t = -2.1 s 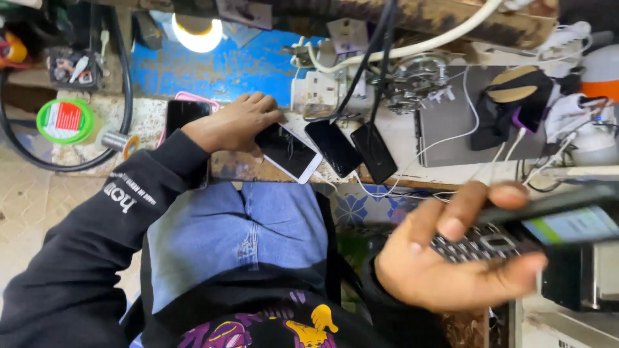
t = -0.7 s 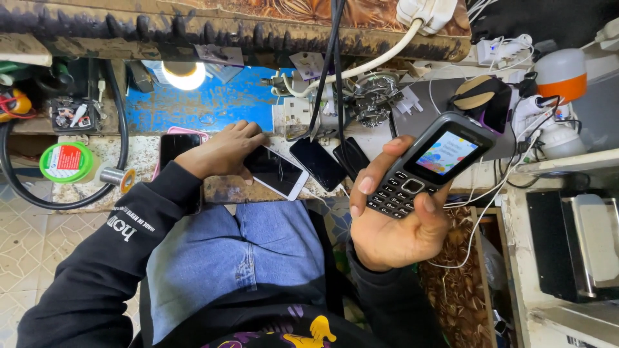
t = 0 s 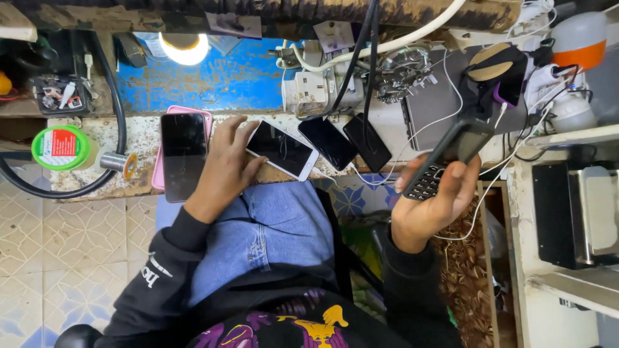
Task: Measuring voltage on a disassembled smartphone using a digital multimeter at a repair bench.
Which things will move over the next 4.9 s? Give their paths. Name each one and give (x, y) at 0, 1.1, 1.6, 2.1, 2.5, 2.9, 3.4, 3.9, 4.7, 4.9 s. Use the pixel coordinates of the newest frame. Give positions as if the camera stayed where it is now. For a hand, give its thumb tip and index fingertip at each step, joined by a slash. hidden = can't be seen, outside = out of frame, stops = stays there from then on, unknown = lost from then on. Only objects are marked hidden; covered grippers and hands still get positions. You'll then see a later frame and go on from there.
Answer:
black keypad phone: (448, 160) (333, 144) stops
white smartphone: (281, 150) (281, 150) (281, 150) (273, 151) (271, 152) (272, 154) (271, 157) (281, 165) (269, 182) (272, 178)
white charging cable: (328, 180) hidden hidden hidden hidden hidden hidden hidden hidden (294, 225)
left hand: (263, 162)/(258, 122) (250, 157)/(244, 132) (259, 158)/(246, 133) (247, 156)/(237, 129) (248, 155)/(236, 128) (249, 154)/(237, 127) (250, 156)/(238, 130) (261, 193)/(260, 187) (221, 163)/(256, 137) (227, 147)/(265, 130)
right hand: (458, 167)/(469, 139) (336, 145)/(341, 134) (319, 149)/(335, 129) (266, 174)/(275, 132) (263, 175)/(267, 132) (263, 176)/(271, 132) (264, 183)/(268, 135) (279, 199)/(290, 146) (272, 199)/(278, 158) (283, 188)/(287, 155)

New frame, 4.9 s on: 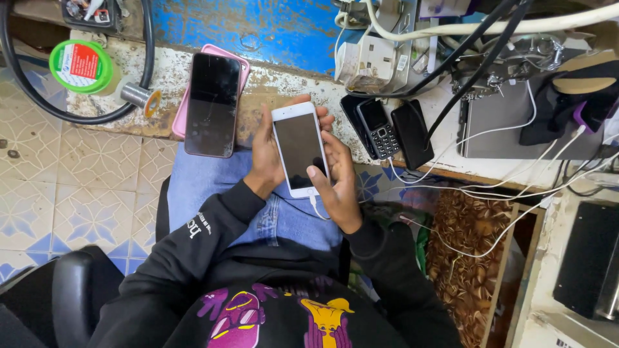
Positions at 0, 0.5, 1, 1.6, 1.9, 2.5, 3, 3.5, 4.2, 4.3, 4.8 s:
white charging cable: (317, 210) (321, 210) (318, 211) (317, 212) (317, 212) (317, 212) (316, 212) (317, 211) (318, 203) (315, 196) hidden
right hand: (315, 167)/(327, 131) (325, 150)/(327, 123) (335, 146)/(331, 126) (333, 146)/(330, 124) (331, 147)/(329, 125) (331, 148)/(328, 126) (332, 147)/(329, 126) (332, 147)/(329, 126) (324, 151)/(327, 126) (308, 162)/(323, 130) (290, 181)/(318, 135)

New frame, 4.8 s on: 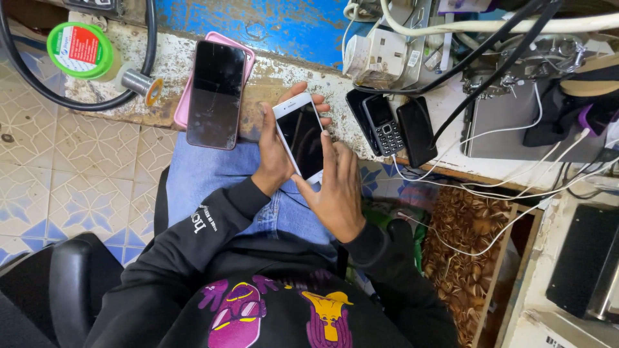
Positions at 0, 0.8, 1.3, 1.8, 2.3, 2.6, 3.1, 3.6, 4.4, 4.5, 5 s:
right hand: (294, 177)/(325, 131) (297, 178)/(328, 128) (298, 175)/(328, 127) (296, 175)/(328, 126) (297, 174)/(325, 127) (298, 172)/(324, 129) (300, 172)/(323, 132) (299, 169)/(323, 132) stops

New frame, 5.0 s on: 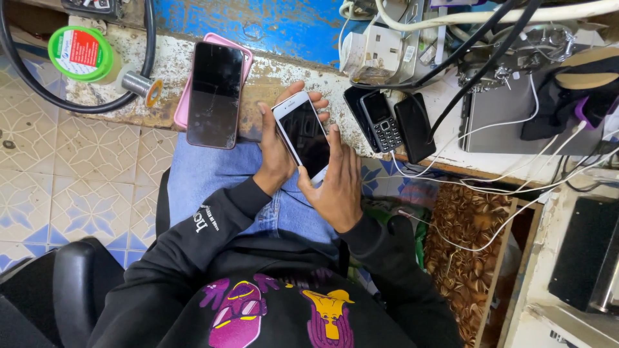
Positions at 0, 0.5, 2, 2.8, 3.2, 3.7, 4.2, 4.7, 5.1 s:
white smartphone: (304, 137) (304, 137) (311, 134) (325, 131) (325, 129) (326, 127) (323, 126) (323, 120) (325, 111)
white charging cable: hidden hidden (335, 182) (334, 185) (334, 184) (332, 185) (332, 187) (339, 180) (345, 169)
left hand: (260, 104)/(302, 84) (263, 104)/(302, 84) (291, 104)/(288, 81) (297, 120)/(314, 87) (300, 118)/(314, 88) (302, 118)/(315, 86) (290, 141)/(317, 121) (310, 163)/(318, 153) (317, 155)/(321, 142)
right hand: (302, 165)/(334, 125) (303, 164)/(334, 124) (336, 146)/(340, 130) (348, 131)/(351, 126) (348, 131)/(352, 126) (350, 130)/(354, 126) (351, 133)/(357, 126) (354, 126)/(358, 117) (360, 117)/(367, 103)

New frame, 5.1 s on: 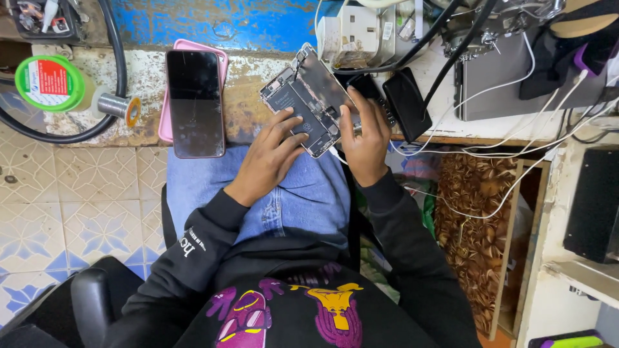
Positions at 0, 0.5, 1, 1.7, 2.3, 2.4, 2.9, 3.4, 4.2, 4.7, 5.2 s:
left hand: (306, 149)/(308, 135) (309, 142)/(309, 128) (304, 119)/(310, 115) (314, 110)/(318, 107) (320, 105)/(317, 105) (321, 104)/(317, 105) (317, 104)/(318, 105) (317, 106)/(318, 106) (315, 110)/(316, 106) (319, 112)/(315, 107) (306, 129)/(310, 125)
right hand: (345, 104)/(348, 88) (346, 102)/(352, 84) (346, 106)/(357, 87) (352, 110)/(363, 90) (349, 110)/(359, 91) (348, 110)/(358, 91) (349, 112)/(357, 92) (348, 112)/(356, 92) (348, 111)/(356, 92) (348, 112)/(355, 92) (355, 117)/(376, 94)

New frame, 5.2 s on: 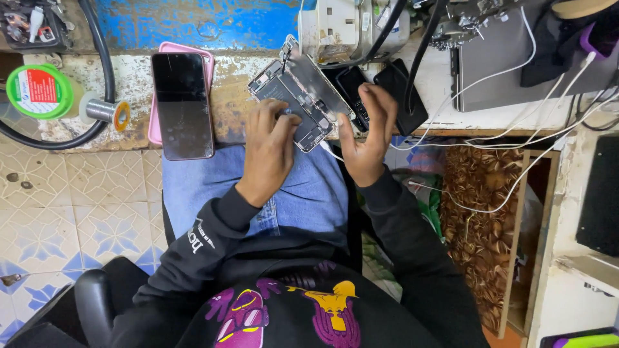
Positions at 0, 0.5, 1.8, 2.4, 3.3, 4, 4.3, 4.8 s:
left hand: (293, 126)/(297, 122) (311, 133)/(307, 126) (276, 119)/(283, 115) stops
right hand: (340, 112)/(360, 87) (340, 114)/(353, 92) (312, 125)/(295, 114) (309, 124)/(294, 116) (309, 128)/(290, 120) (312, 130)/(292, 119) (307, 128)/(286, 112) (315, 136)/(291, 125)

